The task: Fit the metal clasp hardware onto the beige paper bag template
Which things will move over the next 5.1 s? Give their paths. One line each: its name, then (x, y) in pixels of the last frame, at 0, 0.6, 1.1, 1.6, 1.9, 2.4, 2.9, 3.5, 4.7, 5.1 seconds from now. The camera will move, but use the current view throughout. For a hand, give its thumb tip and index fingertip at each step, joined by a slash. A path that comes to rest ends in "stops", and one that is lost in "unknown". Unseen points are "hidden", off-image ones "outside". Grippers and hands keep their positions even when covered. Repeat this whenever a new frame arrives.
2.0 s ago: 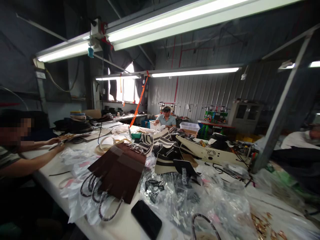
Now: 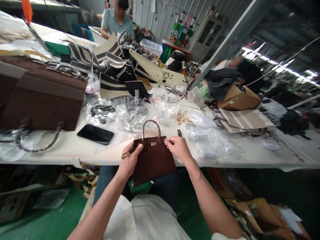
brown handbag panel with beige backing and handle: (153, 160) (152, 161) (153, 163) (151, 165) (149, 165) (150, 163) (149, 164) (150, 162) (167, 159) (205, 236)
left hand: (144, 144)/(144, 141) (142, 146)/(143, 142) (140, 150)/(142, 145) (140, 150)/(141, 146) (139, 150)/(140, 147) (140, 149)/(140, 147) (143, 149)/(140, 146) (143, 146)/(136, 142) (177, 178)/(160, 153) unknown
right hand: (166, 142)/(163, 142) (166, 143)/(172, 134) (168, 152)/(172, 145) (165, 149)/(167, 144) (165, 150)/(165, 142) (164, 146)/(165, 141) (155, 149)/(166, 138) (155, 149)/(165, 140) (143, 171)/(172, 147) (215, 214)/(214, 179)

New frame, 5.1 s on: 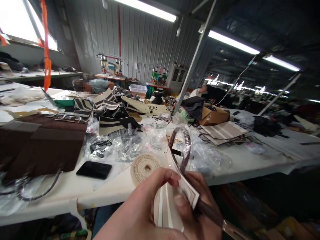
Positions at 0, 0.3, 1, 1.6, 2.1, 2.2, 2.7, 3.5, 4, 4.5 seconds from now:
brown handbag panel with beige backing and handle: (173, 203) (171, 205) (169, 211) (146, 193) (149, 186) (150, 185) (151, 184) (149, 186) stops
left hand: outside/(182, 184) (171, 185)/(162, 148) (141, 218)/(155, 188) (124, 195)/(128, 187) (133, 171)/(134, 170) (135, 166)/(135, 165) (136, 164)/(136, 163) (135, 166)/(139, 160) (135, 167)/(139, 165) (135, 168)/(139, 167)

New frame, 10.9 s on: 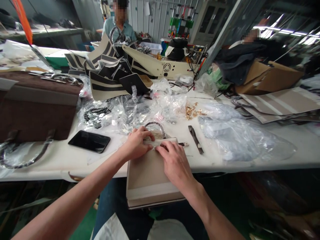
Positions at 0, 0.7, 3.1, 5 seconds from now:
brown handbag panel with beige backing and handle: (154, 173) (153, 176) (148, 160) (156, 178)
small metal clasp backing plate: hidden hidden (85, 111) (157, 150)
left hand: (150, 146)/(154, 141) (149, 145)/(153, 141) (153, 152)/(156, 133) (152, 149)/(155, 145)
right hand: (164, 153)/(155, 149) (162, 153)/(156, 151) (91, 112)/(91, 112) (164, 156)/(160, 154)

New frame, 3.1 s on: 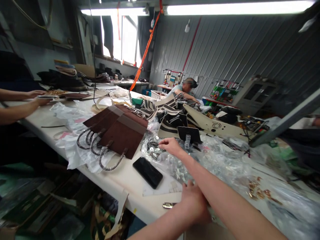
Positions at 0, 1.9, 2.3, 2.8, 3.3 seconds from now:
brown handbag panel with beige backing and handle: (202, 230) outside outside outside outside
small metal clasp backing plate: (156, 143) (230, 228) (227, 226) (231, 227) (220, 219)
left hand: (213, 223)/(215, 197) (220, 222)/(219, 215) (222, 226)/(216, 213) (217, 225)/(213, 213) (214, 222)/(214, 209)
right hand: (160, 146)/(159, 145) outside/(233, 237) outside/(232, 238) (239, 235)/(234, 231) (227, 221)/(222, 222)

